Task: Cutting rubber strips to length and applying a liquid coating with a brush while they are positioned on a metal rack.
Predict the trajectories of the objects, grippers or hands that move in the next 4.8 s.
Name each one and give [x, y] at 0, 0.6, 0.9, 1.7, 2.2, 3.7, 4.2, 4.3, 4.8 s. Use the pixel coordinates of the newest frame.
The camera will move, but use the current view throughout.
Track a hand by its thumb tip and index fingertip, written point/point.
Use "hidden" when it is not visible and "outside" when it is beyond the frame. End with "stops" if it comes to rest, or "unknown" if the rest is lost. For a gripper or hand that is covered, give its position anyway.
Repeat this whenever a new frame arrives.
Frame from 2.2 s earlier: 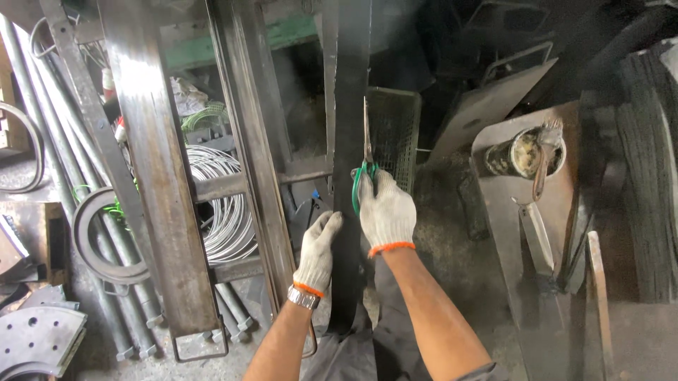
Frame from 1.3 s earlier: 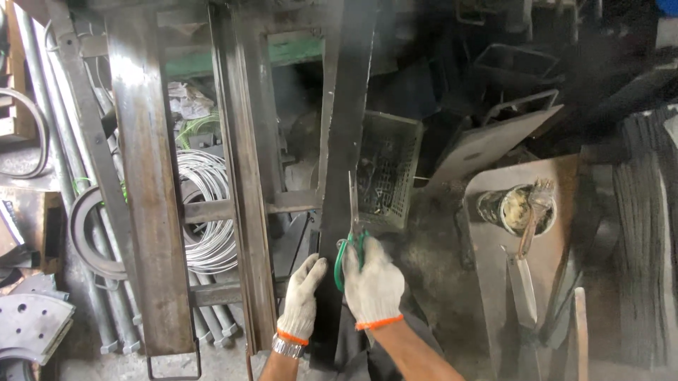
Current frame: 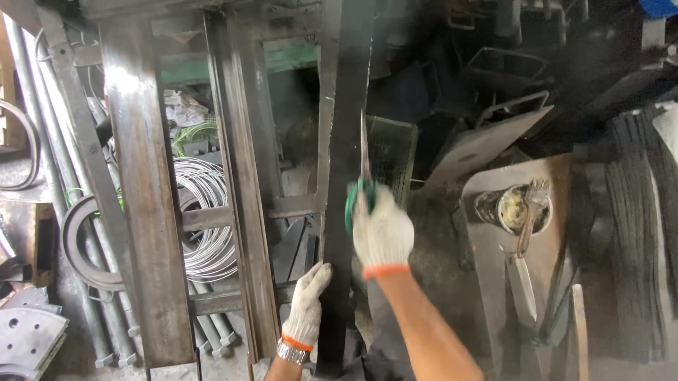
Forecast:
green-handled scissors: [364, 176] [364, 144] [366, 146] [372, 84] [369, 51] [357, 36] [355, 22] [354, 14] [389, 26]
left hand: [328, 270]/[337, 269] [328, 275]/[339, 282] [333, 277]/[345, 281] [344, 284]/[354, 287] [341, 286]/[350, 287] unknown
right hand: [361, 195]/[371, 199] [361, 160]/[372, 169] [363, 160]/[375, 163] [365, 102]/[380, 115] [363, 63]/[379, 81] [355, 51]/[369, 67] [353, 38]/[368, 55] [354, 35]/[367, 54] [387, 33]/[396, 58]

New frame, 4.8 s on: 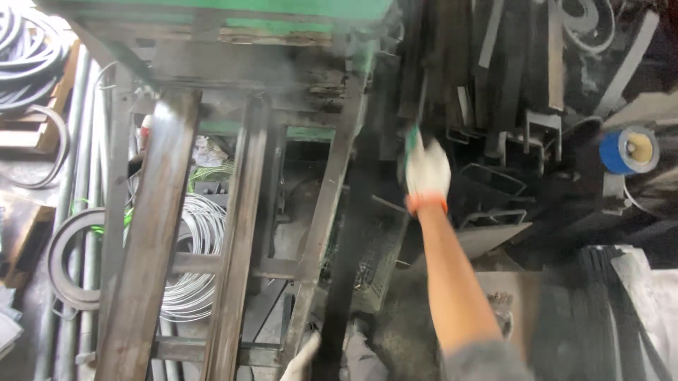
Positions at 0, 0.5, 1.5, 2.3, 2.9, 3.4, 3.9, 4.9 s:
green-handled scissors: [417, 125] [413, 371] outside outside [411, 353] [421, 274] [415, 322] [410, 322]
long black rubber strip: [350, 233] [409, 259] [418, 293] [423, 283] [419, 266] [426, 225] [418, 242] [425, 228]
left hand: [318, 333]/[334, 336] [388, 337]/[413, 346] [391, 332]/[428, 346] [398, 335]/[434, 354] [392, 346]/[429, 356] [398, 349]/[424, 358] [394, 360]/[429, 363] [395, 360]/[426, 361]
right hand: [415, 131]/[418, 149] outside outside outside [394, 364]/outside [404, 288]/[431, 313] [397, 340]/[426, 366] [390, 332]/[425, 347]

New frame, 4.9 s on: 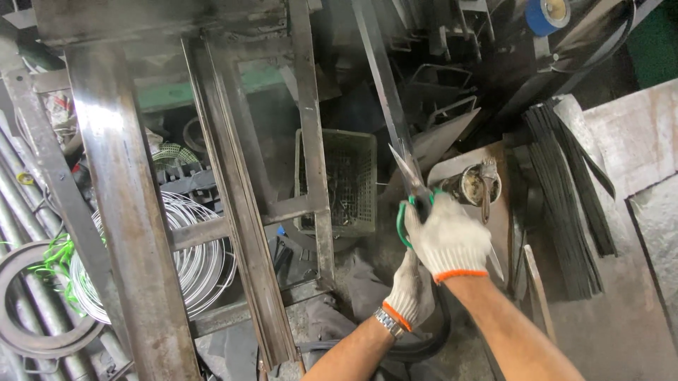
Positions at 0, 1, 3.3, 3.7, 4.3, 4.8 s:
green-handled scissors: [420, 190] [381, 90] [323, 2] [393, 198] [534, 283] hidden
long black rubber strip: [397, 127] [404, 207] hidden [331, 170] [307, 164] [326, 151]
left hand: [410, 246]/[434, 239] [394, 243]/[423, 250] unknown
right hand: [407, 204]/[438, 207] [371, 100]/[395, 117] [319, 24]/[340, 37] [393, 212]/[408, 214] [517, 286]/[530, 291] [563, 199]/[566, 207]

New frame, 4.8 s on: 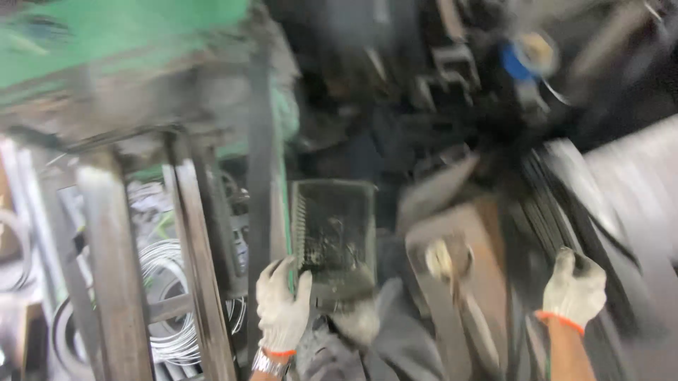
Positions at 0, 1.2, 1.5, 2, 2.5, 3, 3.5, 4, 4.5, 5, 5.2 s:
long black rubber strip: [260, 201] [245, 144] [249, 152] [252, 180] [255, 211] [267, 194] [274, 190] [262, 204] [259, 195] [249, 219] [246, 260]
long narrow metal bar: hidden hidden [252, 30] [266, 58] [279, 82] [280, 82] [282, 81] [283, 81] [270, 85] [253, 90] [258, 115]
left hand: [305, 276]/[285, 258] [252, 31]/[248, 47] [246, 32]/[247, 44] [256, 54]/[251, 53] [264, 95]/[266, 94] [284, 100]/[287, 97] [278, 106]/[279, 115] [251, 152]/[259, 152] [253, 130]/[264, 147] [242, 118]/[253, 124] [237, 172]/[251, 176]
right hand: [557, 254]/[568, 263] [264, 21]/[236, 19] [277, 33]/[245, 37] [287, 54]/[259, 53] [302, 101]/[282, 101] [304, 126]/[290, 121] [306, 142]/[291, 145] [296, 153]/[272, 161] [287, 143]/[265, 150] [275, 112]/[253, 119] [279, 168]/[255, 172]

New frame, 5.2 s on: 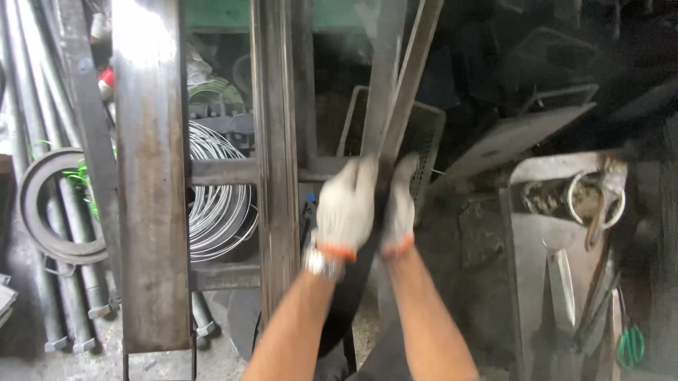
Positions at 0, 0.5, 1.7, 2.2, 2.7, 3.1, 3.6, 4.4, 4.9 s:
long black rubber strip: [355, 280] [357, 271] hidden hidden [382, 302] [360, 297] [341, 324] [324, 300] [309, 301]
long narrow metal bar: [411, 79] [408, 130] hidden hidden [422, 125] [424, 75] [371, 111] [326, 138] [326, 138]
left hand: [368, 163]/[370, 163] [336, 250]/[334, 229] unknown
right hand: [412, 162]/[369, 154] [397, 216]/[354, 223] unknown

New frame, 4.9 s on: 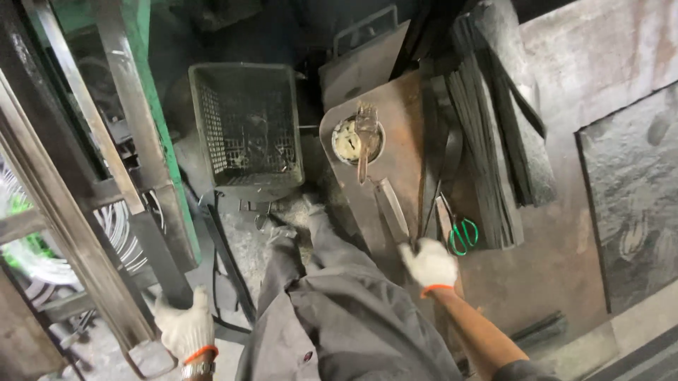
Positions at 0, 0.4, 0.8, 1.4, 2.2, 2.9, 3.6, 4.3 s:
long black rubber strip: [162, 259] [171, 259] [174, 266] outside outside [204, 366] [205, 359] [207, 355]
large steel knife: [394, 215] [409, 198] [358, 176] [144, 237] [170, 218] [166, 223] [175, 222] [178, 216]
left hand: [202, 288]/[157, 295] [210, 284]/[172, 295] [196, 291]/[175, 298] [110, 295]/[50, 319] [156, 254]/[129, 257] [183, 238]/[150, 249] [185, 233]/[156, 242] [184, 233]/[166, 247]
right hand: [402, 246]/[420, 246] [414, 232]/[426, 218] [389, 233]/[379, 215] [179, 253]/[200, 240] [208, 218]/[209, 205] [196, 220]/[197, 207] [202, 218]/[206, 206] [206, 211]/[212, 199]

